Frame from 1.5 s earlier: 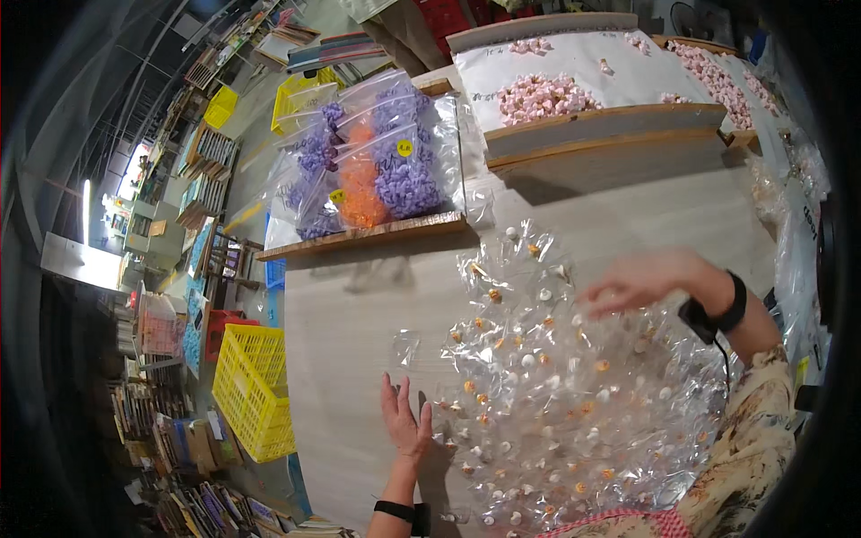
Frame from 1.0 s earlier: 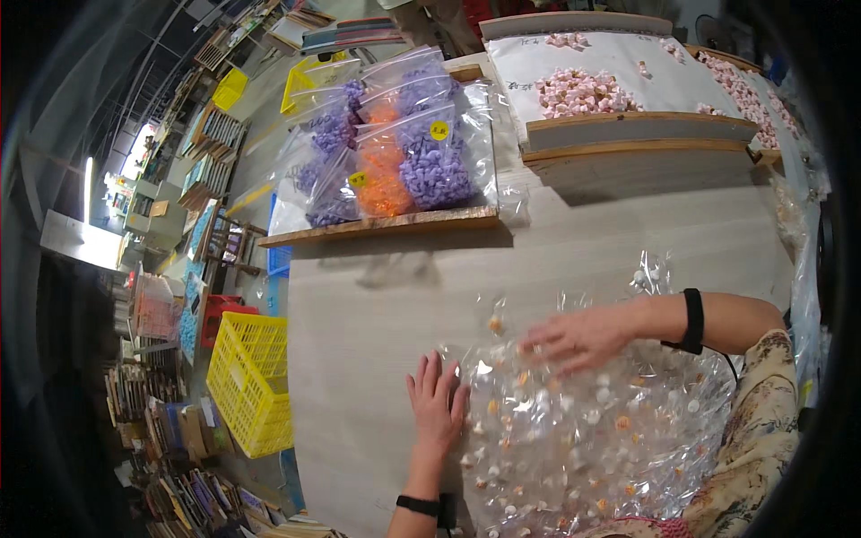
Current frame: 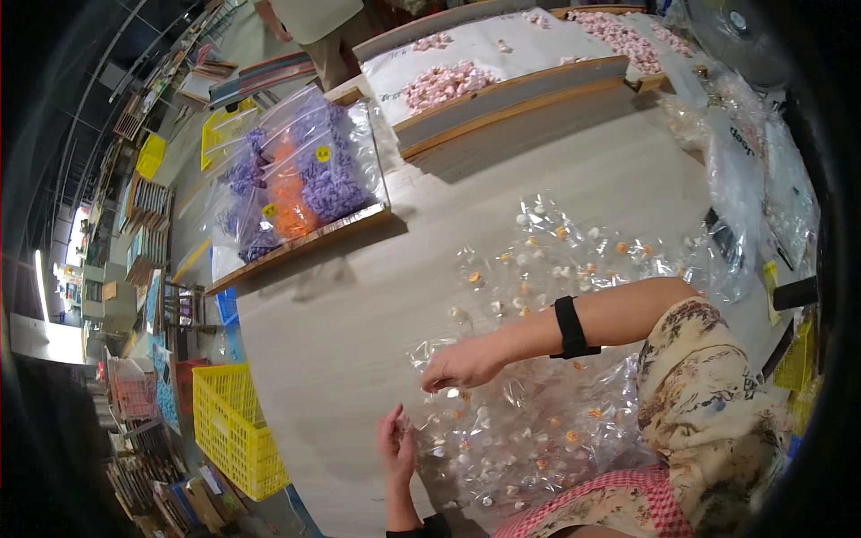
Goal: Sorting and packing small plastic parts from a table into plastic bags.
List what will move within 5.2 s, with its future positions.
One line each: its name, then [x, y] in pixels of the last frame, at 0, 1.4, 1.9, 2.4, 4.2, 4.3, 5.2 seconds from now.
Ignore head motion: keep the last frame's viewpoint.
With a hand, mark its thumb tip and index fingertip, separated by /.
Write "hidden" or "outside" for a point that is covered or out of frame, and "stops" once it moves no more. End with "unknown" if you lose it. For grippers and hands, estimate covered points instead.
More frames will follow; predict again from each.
small empty clear wrapper: [406, 424] [572, 535] hidden hidden hidden hidden hidden
small empty clear wrapper: [422, 360] [581, 536] hidden hidden hidden hidden hidden
left hand: [414, 427]/[401, 406] [565, 527]/[563, 515] [629, 490]/[639, 477] [522, 479]/[527, 474] [547, 489]/[541, 482] [549, 495]/[541, 489] outside
right hand: [444, 382]/[434, 385] outside/[585, 535] [698, 469]/[701, 459] [782, 345]/[796, 329] unknown

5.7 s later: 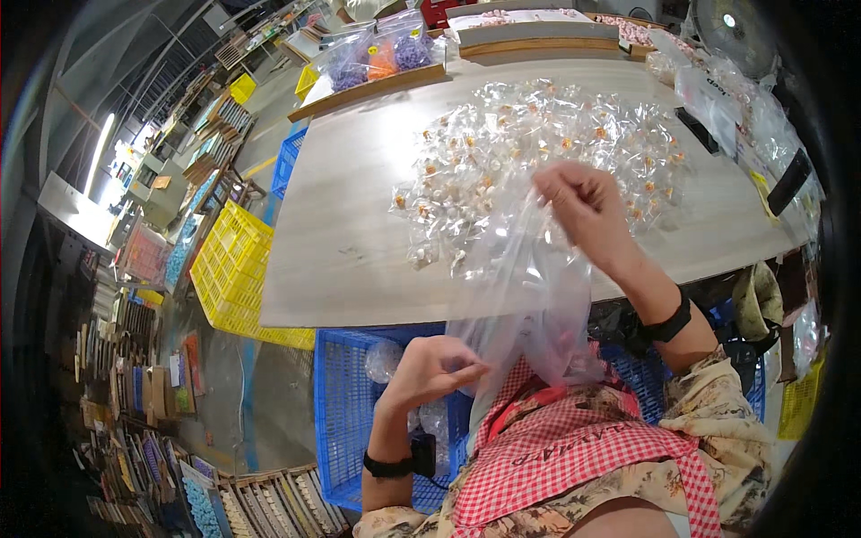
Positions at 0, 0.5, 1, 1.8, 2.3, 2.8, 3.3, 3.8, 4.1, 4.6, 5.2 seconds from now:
large clear plastic bag: [522, 299] [484, 297] [370, 422] [473, 437] [469, 434] [471, 429] [484, 444] [485, 445] [479, 439] [463, 461] [463, 431]
left hand: [481, 372]/[476, 361] [364, 345]/[370, 334] [320, 469]/[323, 469] [476, 462]/[464, 461] [479, 466]/[465, 460] [488, 466]/[472, 464] [491, 476]/[475, 472] [489, 478]/[475, 475] [489, 475]/[473, 472] [476, 470]/[470, 467] [478, 458]/[467, 457]
right hand: [531, 184]/[546, 218] [557, 181]/[553, 203] [486, 289]/[469, 279] [504, 291]/[492, 280] [512, 283]/[500, 283] [532, 302]/[530, 299] [554, 356]/[554, 353] [567, 391]/[569, 389] [559, 393]/[562, 389] [489, 373]/[489, 365] [429, 357]/[440, 357]

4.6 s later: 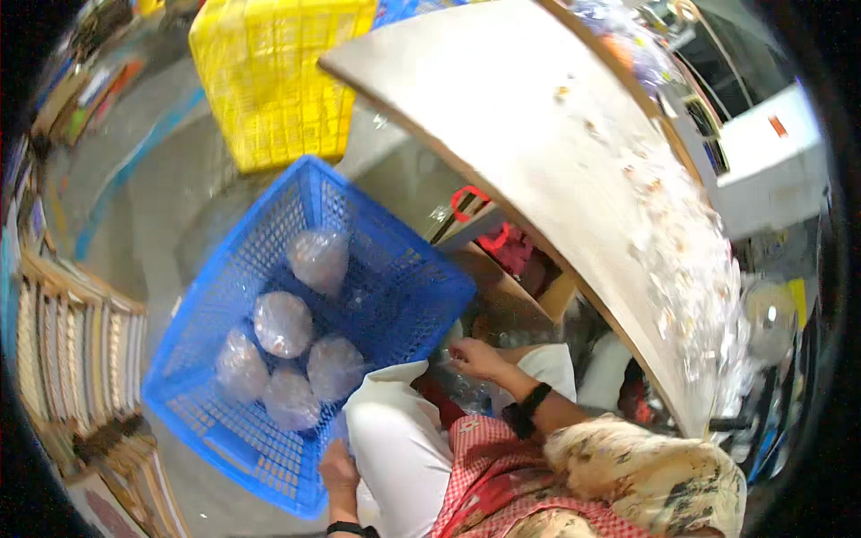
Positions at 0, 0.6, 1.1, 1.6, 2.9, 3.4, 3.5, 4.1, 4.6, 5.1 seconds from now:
large clear plastic bag: [340, 428] [372, 400] [389, 415] [387, 417] [355, 452] [415, 465] [409, 456] [413, 445] [416, 436] [528, 491]
few small wrapped plastic parts: hidden hidden hidden [377, 297] [610, 113] [583, 95] [556, 107] [577, 109] [627, 185] hidden
left hand: [351, 448]/[345, 440] [367, 440]/[354, 431] [389, 462]/[369, 446] [388, 466]/[369, 453] [330, 479]/[313, 464] [403, 493]/[395, 488] [396, 491]/[390, 487] [348, 468]/[344, 463] [398, 469]/[394, 460] [508, 527]/[494, 533]
right hand: [451, 363]/[453, 354] [436, 307]/[443, 315] [386, 290]/[376, 282] [379, 300]/[374, 292] [661, 297]/[659, 270] [575, 133]/[569, 99] [551, 119]/[543, 92] [569, 94]/[570, 81] [604, 225]/[599, 190] [530, 537]/[522, 529]

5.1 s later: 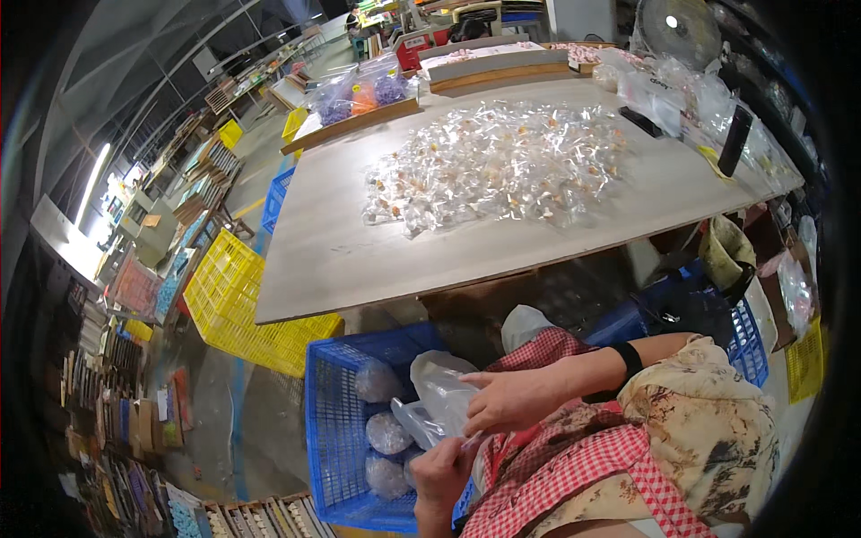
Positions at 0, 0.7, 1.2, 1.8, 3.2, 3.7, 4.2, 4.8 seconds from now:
large clear plastic bag: [439, 410] [543, 327] [562, 271] [573, 274] [517, 320] [500, 311] [433, 334] [470, 324]
left hand: [472, 440]/[461, 448] [397, 434]/[395, 430] [426, 321]/[443, 338] [475, 298]/[482, 330] [480, 341]/[481, 336] [391, 387]/[408, 367] [338, 421]/[328, 415] [457, 340]/[446, 330]
right hand: [493, 439]/[469, 435] [579, 253]/[569, 252] [593, 197]/[581, 190] [593, 209]/[600, 224] [521, 327]/[514, 316] [458, 347]/[446, 333] [402, 387]/[392, 381] [465, 359]/[452, 343]

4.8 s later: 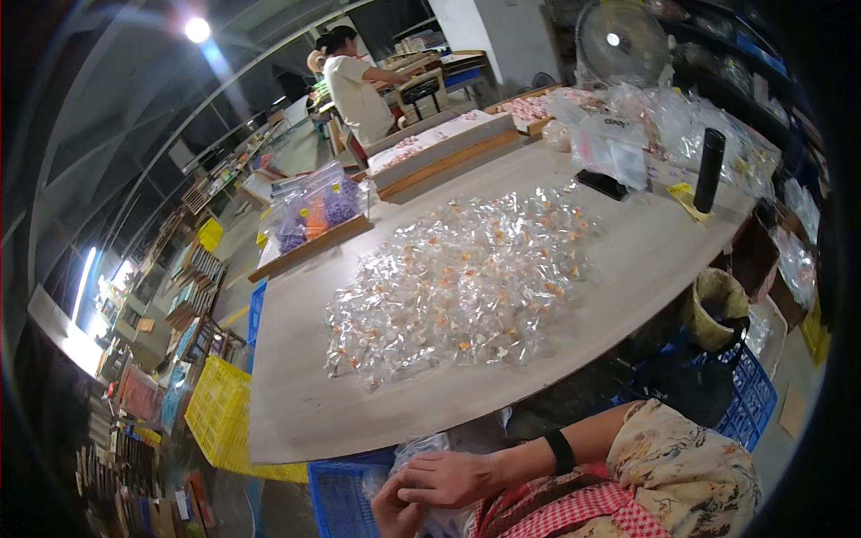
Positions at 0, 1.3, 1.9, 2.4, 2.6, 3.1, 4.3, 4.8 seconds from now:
large clear plastic bag: [428, 473] [455, 475] [452, 472] [456, 465] [459, 464] [466, 461] [478, 449] [492, 450]
black zippered pouch: [689, 386] [678, 392] [684, 398] [693, 406] [693, 405] [695, 381] hidden [686, 369]
left hand: [417, 490]/[409, 477] [386, 496]/[382, 466] [382, 493]/[376, 460] [385, 487]/[381, 455] [386, 485]/[386, 451] [388, 482]/[390, 450] [417, 479]/[409, 449] [429, 481]/[422, 452]
right hand: [425, 506]/[410, 497] [677, 384]/[663, 356] [678, 387]/[669, 366] [697, 386]/[679, 386] [695, 386]/[677, 385] [694, 358]/[682, 348] [638, 224]/[633, 196] [656, 215]/[646, 204]

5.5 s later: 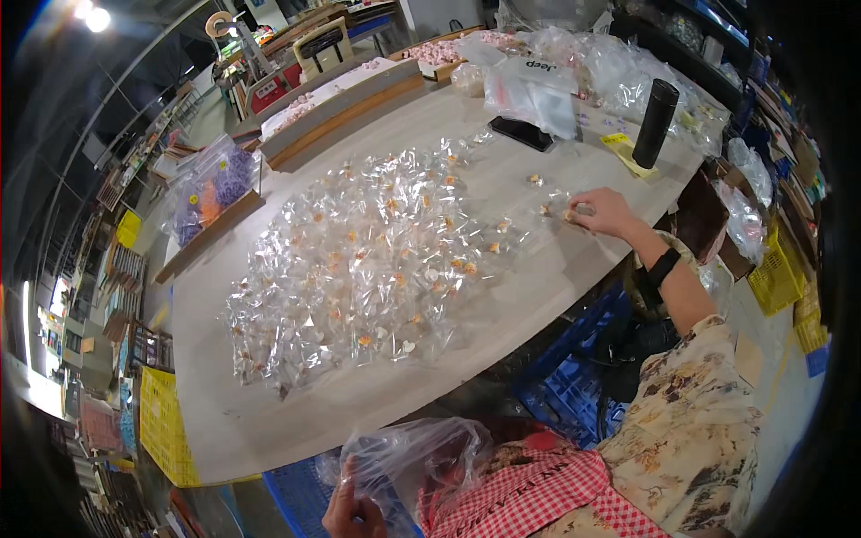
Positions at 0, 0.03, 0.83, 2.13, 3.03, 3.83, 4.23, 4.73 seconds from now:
large clear plastic bag: [417, 461] [417, 462] [431, 449] hidden [431, 452] [411, 473] [444, 472] [418, 447]
handful of small wrapped plastic parts: [570, 211] [571, 210] [530, 153] [481, 102] [558, 207] [441, 438] [459, 471] hidden
left hand: [357, 499]/[344, 473] [357, 499]/[344, 473] [378, 467]/[373, 442] [384, 434]/[381, 408] [386, 480]/[392, 461] [426, 524]/[395, 472] outside/[379, 499] [388, 515]/[353, 473]
right hand: [577, 219]/[575, 207] [577, 218]/[574, 206] [533, 141]/[532, 152] [475, 108]/[464, 107] [565, 214]/[552, 194] [438, 447]/[421, 427] [460, 439]/[416, 441] [535, 230]/[528, 198]

